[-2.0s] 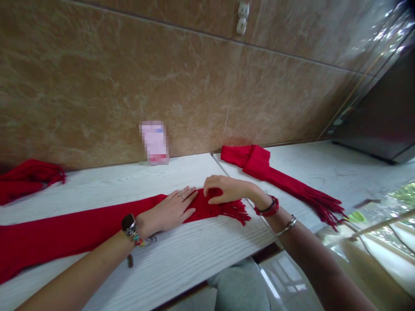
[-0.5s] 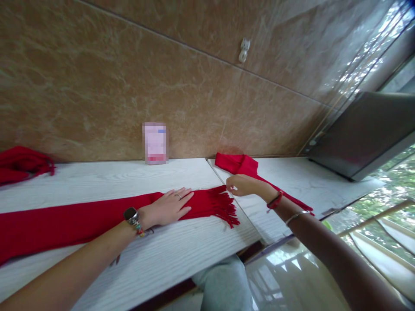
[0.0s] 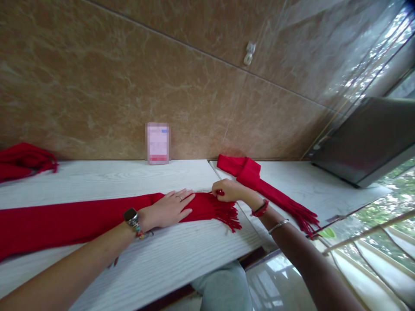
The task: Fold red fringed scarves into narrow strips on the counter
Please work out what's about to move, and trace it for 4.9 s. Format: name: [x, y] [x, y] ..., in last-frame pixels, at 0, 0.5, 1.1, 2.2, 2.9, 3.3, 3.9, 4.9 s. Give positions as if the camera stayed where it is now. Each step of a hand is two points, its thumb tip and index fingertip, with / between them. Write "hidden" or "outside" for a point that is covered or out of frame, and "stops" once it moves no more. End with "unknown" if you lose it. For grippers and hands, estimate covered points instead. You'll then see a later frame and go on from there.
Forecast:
long red fringed scarf: [75, 222] [86, 221] [87, 220] [85, 222] [86, 222] [87, 222] [87, 217] [82, 218]
right hand: [220, 196]/[216, 199] [217, 195]/[211, 198] [216, 198]/[213, 202] [222, 190]/[220, 194] [215, 192]/[210, 194] [219, 198]/[213, 189] [224, 191]/[219, 195] [224, 192]/[221, 196]

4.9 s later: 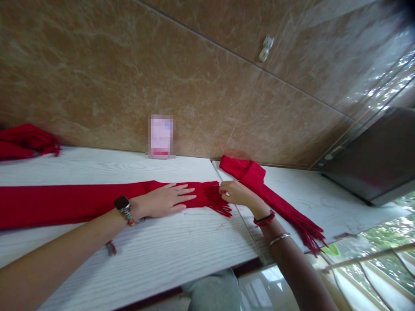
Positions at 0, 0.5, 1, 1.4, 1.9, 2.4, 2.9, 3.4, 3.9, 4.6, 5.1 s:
long red fringed scarf: [75, 204] [73, 205] [76, 204] [75, 204] [76, 203] [74, 205] [70, 204] [70, 204] [69, 204] [66, 205] [64, 205]
left hand: [186, 207]/[198, 200] [186, 207]/[196, 199] [185, 208]/[196, 197] [185, 208]/[196, 198] [186, 204]/[189, 200] [186, 209]/[188, 204] [181, 200]/[186, 201] [184, 202]/[184, 203] [185, 199]/[186, 201] [185, 199]/[188, 200] [181, 200]/[185, 198]
right hand: [223, 194]/[220, 198] [221, 203]/[218, 210] [217, 204]/[214, 211] [219, 197]/[216, 201] [206, 199]/[202, 200] [206, 205]/[202, 206] [205, 202]/[201, 202] [205, 202]/[203, 203] [205, 199]/[205, 203] [200, 202]/[198, 203] [202, 203]/[198, 203]

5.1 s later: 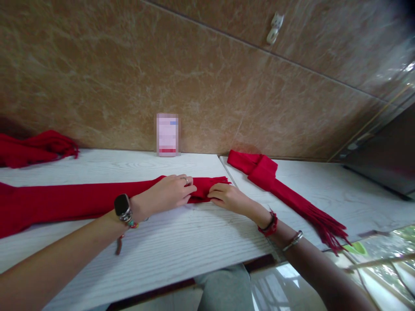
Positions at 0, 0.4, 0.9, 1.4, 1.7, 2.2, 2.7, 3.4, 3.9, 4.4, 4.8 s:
long red fringed scarf: [84, 201] [79, 201] [84, 201] [83, 202] [84, 202] [85, 201] [79, 202] [79, 203] [79, 203] [22, 206] [13, 201]
left hand: [190, 196]/[193, 194] [192, 196]/[195, 195] [172, 197]/[186, 199] [162, 202]/[187, 201] [194, 202]/[199, 199] [195, 209]/[205, 198] [194, 209]/[205, 197] [195, 210]/[205, 197] [143, 214]/[153, 190] [109, 210]/[125, 198] [94, 211]/[112, 200]
right hand: [211, 199]/[207, 199] [211, 196]/[207, 198] [211, 198]/[208, 200] [217, 199]/[214, 202] [216, 197]/[214, 201] [225, 199]/[227, 201] [239, 191]/[237, 194] [218, 185]/[212, 174] [211, 203]/[203, 185] [186, 211]/[177, 188] [186, 208]/[177, 189]

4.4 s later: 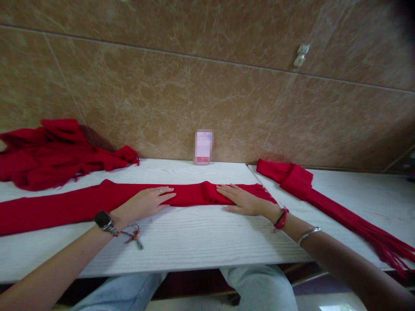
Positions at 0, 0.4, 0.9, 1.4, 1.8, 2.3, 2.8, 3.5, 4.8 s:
long red fringed scarf: [126, 193] [125, 188] [121, 184] [117, 183] [117, 185] [117, 185] [117, 185] [109, 192] [129, 193]
left hand: [167, 203]/[175, 195] [157, 203]/[167, 196] [147, 189]/[160, 189] [129, 192]/[152, 190] [123, 194]/[147, 193] [110, 199]/[142, 194] [145, 189]/[165, 186] [179, 195]/[189, 187] [195, 200]/[196, 185]
right hand: [226, 210]/[216, 190] [225, 207]/[216, 191] [226, 204]/[216, 191] [226, 207]/[215, 197] [226, 208]/[215, 198] unknown

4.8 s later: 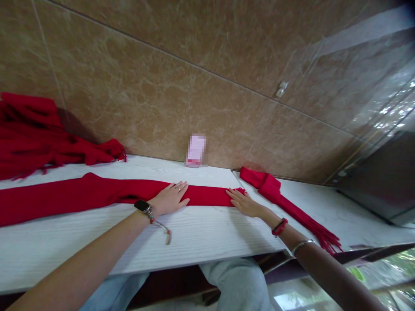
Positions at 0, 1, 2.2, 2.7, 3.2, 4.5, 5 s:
long red fringed scarf: [120, 191] [120, 191] [124, 189] [135, 185] [134, 186] stops
left hand: [188, 200]/[188, 187] [187, 200]/[188, 187] [190, 196]/[191, 198] [190, 187]/[191, 188] [190, 193]/[190, 195] [194, 196]/[195, 196] [203, 198]/[208, 193]
right hand: [233, 202]/[225, 197] [212, 208]/[205, 197] [228, 196]/[223, 197] [232, 190]/[224, 190] [231, 204]/[224, 196] [230, 201]/[225, 196] [227, 202]/[224, 197]

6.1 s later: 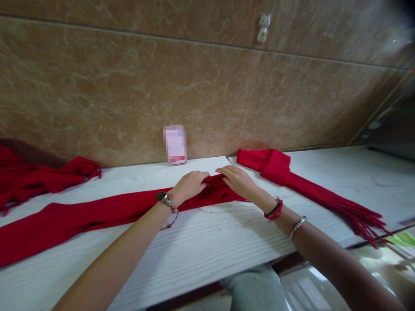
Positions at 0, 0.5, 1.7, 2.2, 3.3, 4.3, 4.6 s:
left hand: [207, 185]/[209, 182] [206, 180]/[207, 180] [206, 190]/[210, 189] [207, 193]/[211, 195] [214, 197]/[217, 194] [218, 200]/[218, 188] [218, 200]/[219, 188]
right hand: [225, 178]/[216, 175] [228, 189]/[224, 196] [235, 186]/[224, 176] [244, 181]/[237, 183] [251, 181]/[245, 185] [242, 188]/[235, 193] [242, 182]/[236, 187]

